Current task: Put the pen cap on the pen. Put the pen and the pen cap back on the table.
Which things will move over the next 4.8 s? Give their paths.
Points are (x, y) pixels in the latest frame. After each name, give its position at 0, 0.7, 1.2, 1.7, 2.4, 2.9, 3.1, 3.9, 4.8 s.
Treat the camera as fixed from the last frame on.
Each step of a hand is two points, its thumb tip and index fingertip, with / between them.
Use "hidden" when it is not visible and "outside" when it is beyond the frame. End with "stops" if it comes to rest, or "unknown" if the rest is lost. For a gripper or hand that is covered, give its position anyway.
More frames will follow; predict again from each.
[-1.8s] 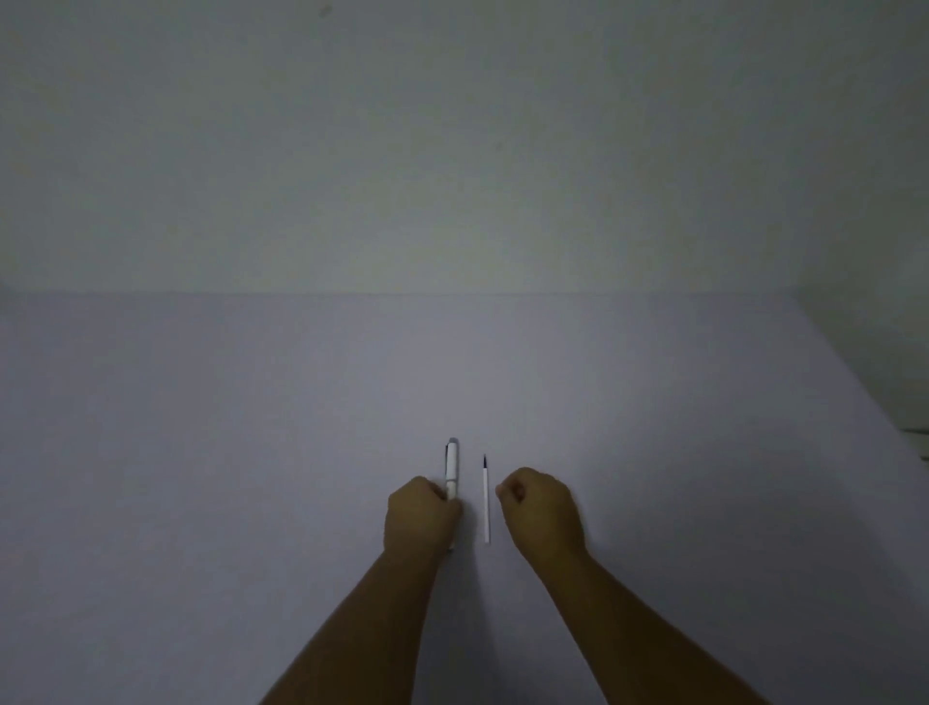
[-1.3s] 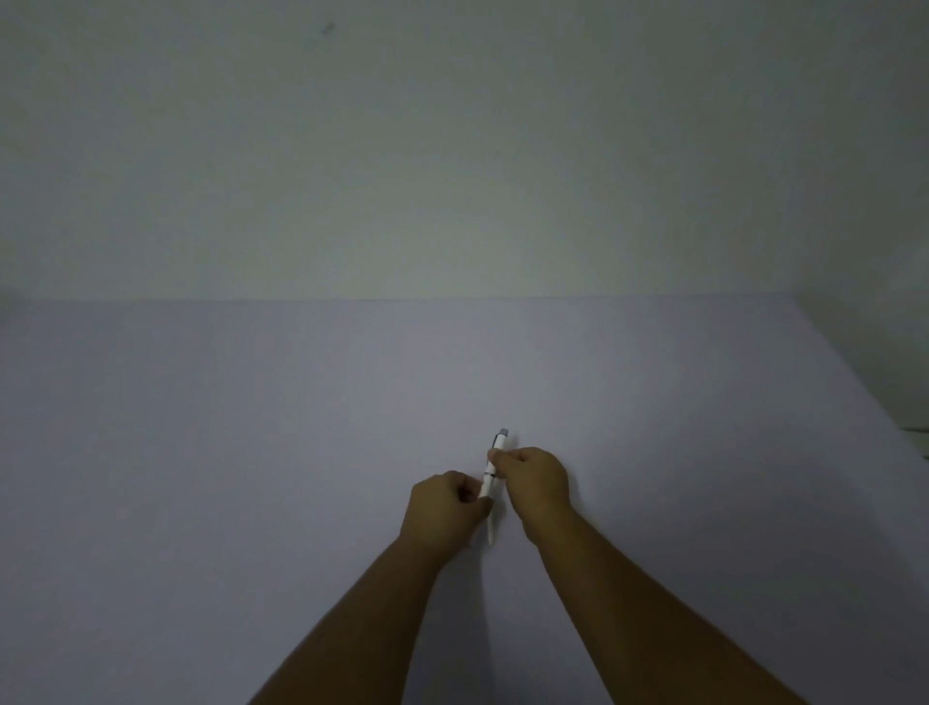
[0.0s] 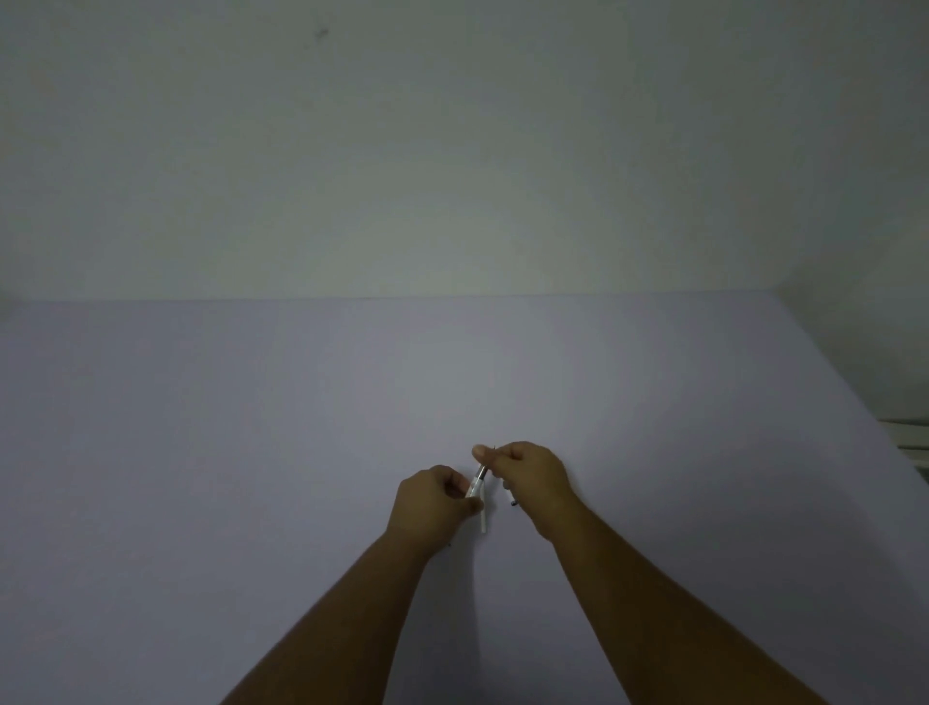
silver pen tip section: (480, 472) (493, 470) (494, 470) (494, 462) (496, 463) (494, 466) (497, 462) (534, 410) (527, 491)
left hand: (479, 496)/(468, 492) (479, 496)/(483, 495) (479, 487)/(477, 486) (478, 479)/(473, 476) (478, 482)/(471, 478) (477, 482)/(472, 479) (478, 482)/(472, 478) (471, 492)/(477, 474) (474, 512)/(478, 494)
right hand: (477, 445)/(487, 470) (494, 449)/(490, 460) (489, 459)/(485, 461) (487, 445)/(491, 461) (490, 452)/(487, 445) (488, 445)/(486, 455) (489, 448)/(486, 441) (529, 403)/(543, 389) (530, 476)/(532, 469)

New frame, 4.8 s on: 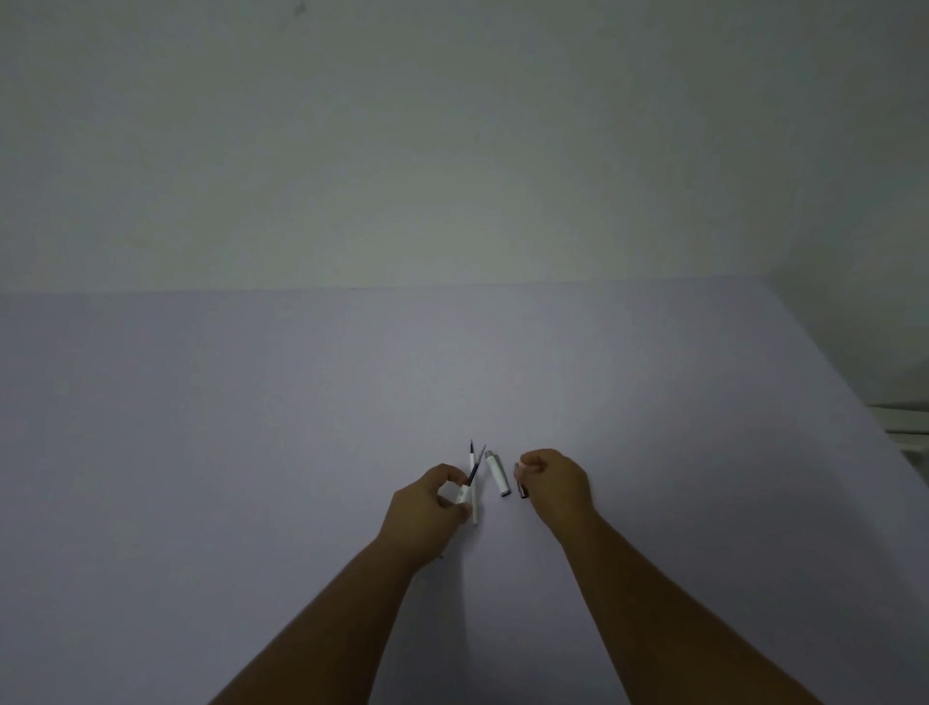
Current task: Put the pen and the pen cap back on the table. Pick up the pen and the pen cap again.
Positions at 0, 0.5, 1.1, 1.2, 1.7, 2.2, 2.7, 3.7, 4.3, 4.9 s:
white pen barrel: (459, 501) (477, 491) (460, 493) (457, 491) (427, 488) (441, 490) (461, 482) (453, 487) (461, 493) (466, 492)
silver pen tip section: (520, 481) (528, 479) (528, 479) (528, 479) hidden hidden hidden hidden (496, 432) (481, 457)
white refill with black tip: (473, 483) (473, 483) (473, 483) (473, 483) (472, 473) (472, 437) (484, 448) (461, 471) (470, 478) hidden
translucent refill with dark ink: (473, 472) (530, 440) (533, 507) stops
left hand: (466, 503)/(470, 486) (484, 493)/(486, 477) (470, 491)/(462, 484) (466, 488)/(455, 480) (439, 487)/(428, 484) (450, 491)/(443, 488) (471, 483)/(464, 479) (464, 488)/(464, 465) (472, 493)/(472, 469) (476, 491)/(467, 478)
right hand: (522, 467)/(524, 459) (539, 427)/(532, 432) (555, 469)/(553, 476) (554, 464)/(556, 477) (479, 472)/(482, 471) (472, 437)/(469, 449) (494, 420)/(492, 436) (515, 460)/(526, 479) (499, 414)/(500, 418) (483, 447)/(477, 441)

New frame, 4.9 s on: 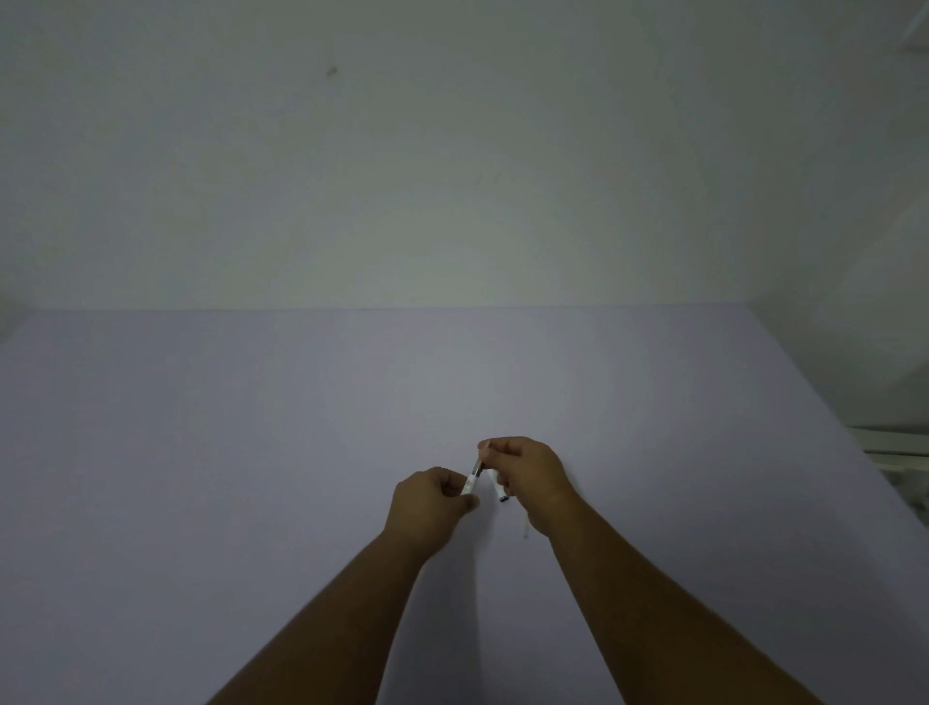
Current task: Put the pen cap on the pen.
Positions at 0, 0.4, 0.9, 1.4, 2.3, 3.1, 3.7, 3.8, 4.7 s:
white pen cap with clip: (498, 484) (498, 484) (498, 484) (498, 484) (498, 484) (498, 484) (498, 484) (498, 484) (490, 428)
right hand: (483, 451)/(477, 446) (475, 440)/(482, 456) (472, 440)/(483, 459) (474, 446)/(474, 452) (475, 441)/(479, 458) (474, 451)/(485, 464) (485, 433)/(489, 445) (506, 436)/(504, 443) (494, 431)/(488, 427)

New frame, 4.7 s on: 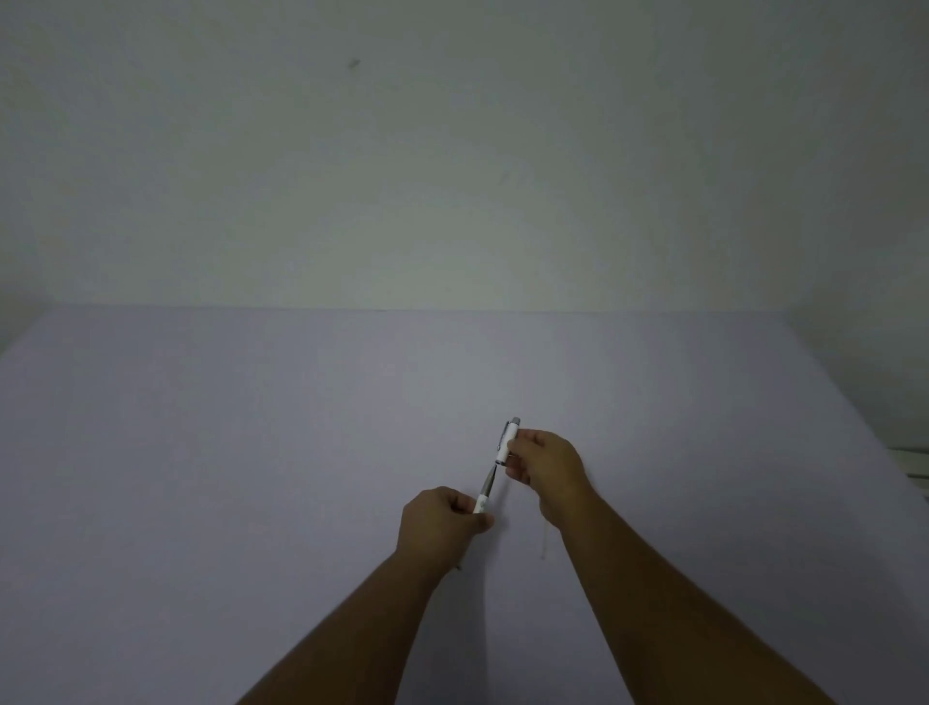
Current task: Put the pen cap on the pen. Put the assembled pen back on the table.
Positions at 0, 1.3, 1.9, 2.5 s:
white pen cap with clip: (508, 442) (482, 471) stops
translucent refill with dark ink: (544, 526) (545, 519) (508, 519) (505, 516)
right hand: (513, 446)/(506, 442) (544, 481)/(542, 487) (513, 497)/(511, 498) (504, 496)/(504, 500)

